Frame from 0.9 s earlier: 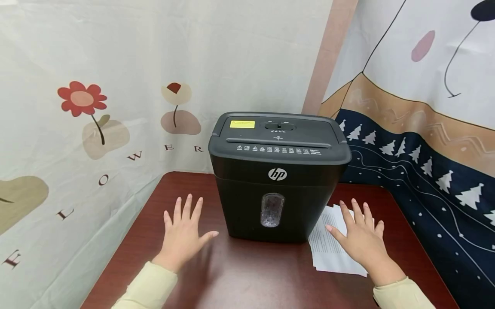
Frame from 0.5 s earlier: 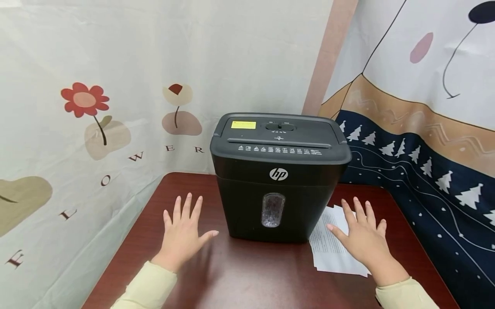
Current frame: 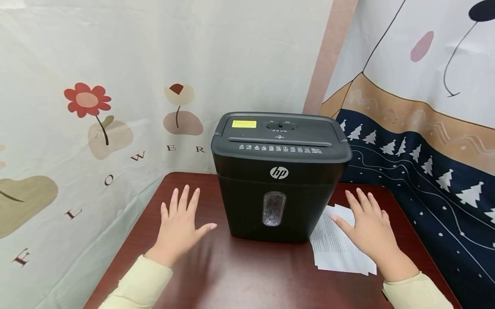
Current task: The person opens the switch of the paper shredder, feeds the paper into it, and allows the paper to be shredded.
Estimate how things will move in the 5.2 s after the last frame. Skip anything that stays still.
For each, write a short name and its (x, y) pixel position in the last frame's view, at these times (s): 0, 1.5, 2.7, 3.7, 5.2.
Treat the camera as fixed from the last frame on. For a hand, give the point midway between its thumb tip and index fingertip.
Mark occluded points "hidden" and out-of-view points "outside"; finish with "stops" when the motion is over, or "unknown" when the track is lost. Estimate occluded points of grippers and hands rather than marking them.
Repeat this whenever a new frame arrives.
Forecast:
left hand: (199, 207) (212, 135) (254, 113) (267, 114) (271, 123)
right hand: (334, 205) (331, 169) (324, 165) stops

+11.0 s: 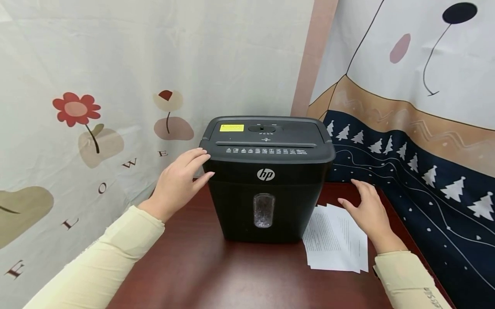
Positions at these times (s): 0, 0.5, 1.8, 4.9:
right hand: (342, 190) (343, 205) (338, 230) unknown

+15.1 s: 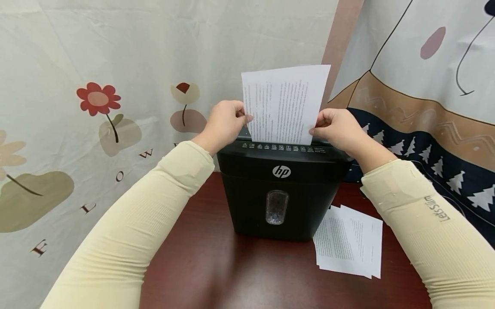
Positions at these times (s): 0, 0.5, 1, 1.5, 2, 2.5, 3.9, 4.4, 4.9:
printed white paper sheet: (283, 106) (281, 115) (280, 123) (280, 131) (278, 137) hidden hidden hidden hidden
left hand: (243, 121) (240, 123) (240, 126) (242, 126) (241, 131) (242, 131) (223, 149) (222, 151) (222, 154)
right hand: (304, 130) (303, 131) (304, 131) (305, 133) (303, 136) (311, 134) (364, 168) (368, 189) (367, 212)

